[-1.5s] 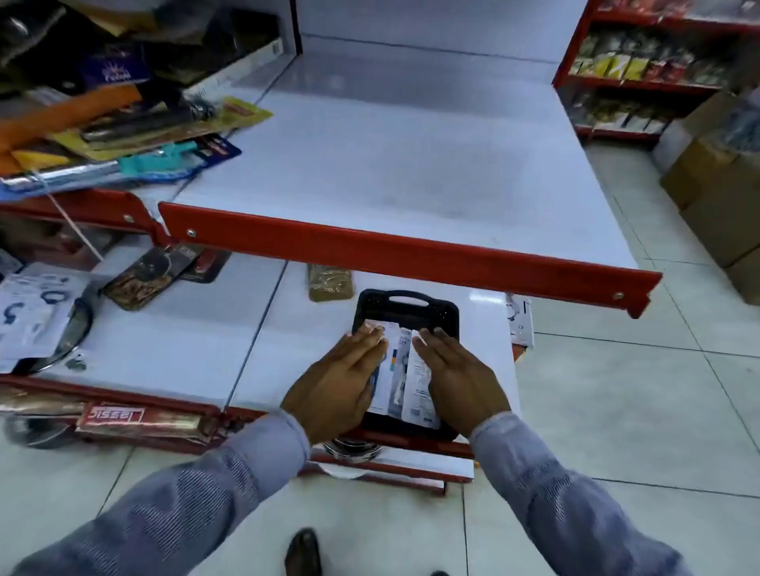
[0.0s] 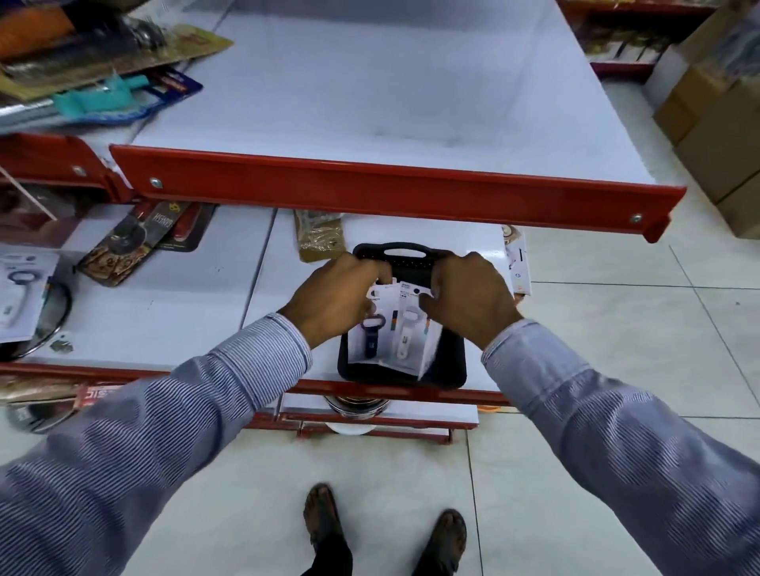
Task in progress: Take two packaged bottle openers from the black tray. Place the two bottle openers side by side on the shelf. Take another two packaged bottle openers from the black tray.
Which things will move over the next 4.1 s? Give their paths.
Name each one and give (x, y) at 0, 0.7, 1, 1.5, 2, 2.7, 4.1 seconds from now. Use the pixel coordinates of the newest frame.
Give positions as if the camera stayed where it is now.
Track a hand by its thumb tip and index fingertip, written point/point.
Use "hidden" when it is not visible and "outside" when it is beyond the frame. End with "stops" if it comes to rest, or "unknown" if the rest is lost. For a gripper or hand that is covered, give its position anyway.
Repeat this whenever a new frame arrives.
packaged black bottle opener: (372, 329) (359, 117) (347, 80) (344, 144) (348, 110) stops
packaged black bottle opener: hidden (476, 141) (460, 48) (427, 150) (431, 125) (431, 125) hidden
packaged white bottle opener: hidden (379, 267) (379, 267) (379, 267) (379, 267) (372, 329) (447, 63)
packaged white bottle opener: (407, 334) (407, 334) (407, 334) (407, 334) (407, 334) (406, 327) (587, 31)
left hand: (367, 304)/(387, 276) outside outside (346, 65)/(342, 52) (400, 109)/(393, 28) (371, 327)/(387, 270) outside
right hand: (428, 296)/(437, 287) outside outside (442, 65)/(444, 66) (423, 115)/(434, 4) (414, 341)/(422, 274) outside

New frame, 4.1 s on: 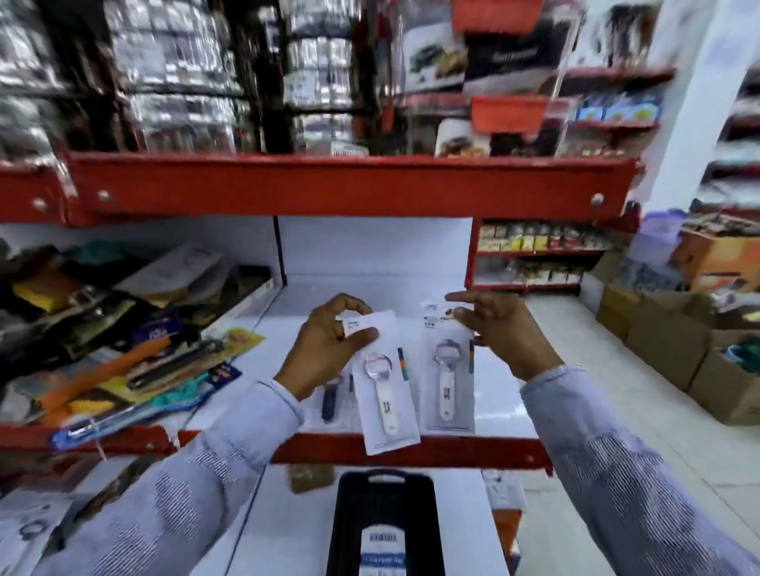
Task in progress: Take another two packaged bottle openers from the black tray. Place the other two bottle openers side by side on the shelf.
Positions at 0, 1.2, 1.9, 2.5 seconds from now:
packaged white bottle opener: (382, 382) (430, 402) stops
packaged white bottle opener: (448, 371) (486, 400) stops
left hand: (373, 334)/(367, 321) (432, 407)/(433, 371) (433, 407)/(433, 365) (380, 413)/(385, 368)
right hand: (454, 312)/(445, 303) (473, 409)/(462, 373) (473, 419)/(454, 374) (478, 420)/(439, 386)

